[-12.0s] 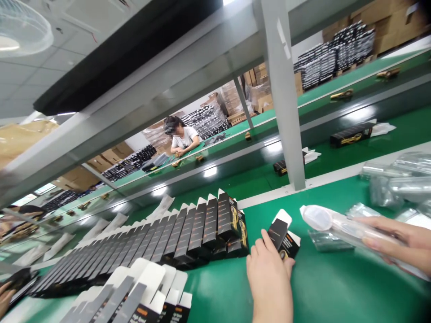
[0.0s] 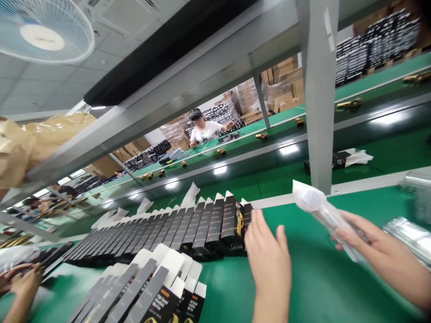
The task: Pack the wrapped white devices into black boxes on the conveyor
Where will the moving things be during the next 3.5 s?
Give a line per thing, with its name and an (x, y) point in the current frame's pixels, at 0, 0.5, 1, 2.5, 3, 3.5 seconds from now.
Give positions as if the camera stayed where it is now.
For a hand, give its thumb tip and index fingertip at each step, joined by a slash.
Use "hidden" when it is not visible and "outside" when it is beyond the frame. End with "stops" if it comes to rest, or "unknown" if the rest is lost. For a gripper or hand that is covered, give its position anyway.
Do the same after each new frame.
white device in white wrapper: (325, 216) (353, 237) hidden (275, 157) (281, 163) (281, 163)
clear plastic tray: (340, 229) (375, 245) hidden hidden hidden hidden
black product box: (248, 224) (282, 240) (301, 254) (262, 163) (265, 170) (265, 170)
white device in white wrapper: (190, 196) (190, 196) (190, 196) (190, 196) (212, 175) (228, 161)
clear plastic tray: hidden hidden hidden (345, 232) (340, 232) (334, 232)
left hand: (280, 234)/(265, 214) (283, 266)/(273, 236) (294, 274)/(283, 245) (263, 168)/(258, 163) unknown
right hand: (336, 230)/(328, 215) (380, 245)/(365, 234) unknown

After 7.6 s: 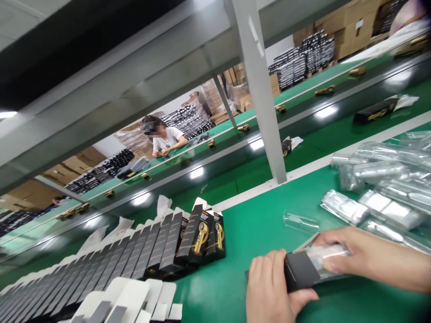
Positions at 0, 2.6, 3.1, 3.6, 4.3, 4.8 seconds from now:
white device in white wrapper: (327, 258) (289, 148) stops
black product box: (293, 272) (245, 171) stops
white device in white wrapper: (164, 206) (341, 254) (295, 256) (259, 233) (272, 228) (297, 229)
clear plastic tray: (301, 222) (301, 222) (301, 222) (271, 229) (285, 234) (310, 232)
black product box: (215, 235) (215, 235) (215, 235) (215, 235) (215, 235) (221, 215)
right hand: (325, 266)/(310, 260) (326, 226)/(319, 210) (308, 212)/(298, 190) (284, 239)/(275, 219) (294, 237)/(284, 217) unknown

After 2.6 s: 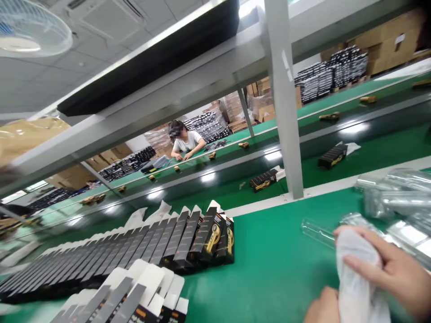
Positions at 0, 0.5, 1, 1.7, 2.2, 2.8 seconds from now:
white device in white wrapper: (360, 278) (309, 270) (272, 242) (288, 239) (313, 245) (346, 253)
clear plastic tray: (319, 234) (319, 234) (285, 240) (299, 247) (326, 250) (360, 255)
black product box: (226, 240) (226, 240) (226, 240) (226, 240) (234, 220) (299, 261)
right hand: (345, 249)/(338, 231) (326, 230)/(316, 206) (297, 254)/(289, 233) (308, 255)/(298, 233) unknown

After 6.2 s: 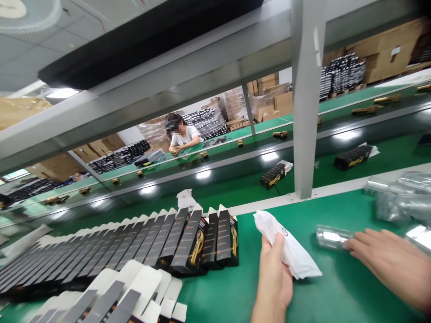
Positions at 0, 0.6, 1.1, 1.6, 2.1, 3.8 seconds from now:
white device in white wrapper: (286, 244) (286, 245) (286, 236) (298, 243) (296, 242) (349, 259)
clear plastic tray: hidden (338, 228) (305, 244) (313, 255) (311, 250) (356, 262)
black product box: (228, 238) (228, 238) (228, 238) (228, 238) (228, 238) (294, 264)
left hand: (278, 233)/(272, 226) (282, 234)/(271, 225) (295, 241)/(279, 230) (290, 239)/(286, 227) (283, 234)/(268, 223) (313, 291)/(283, 253)

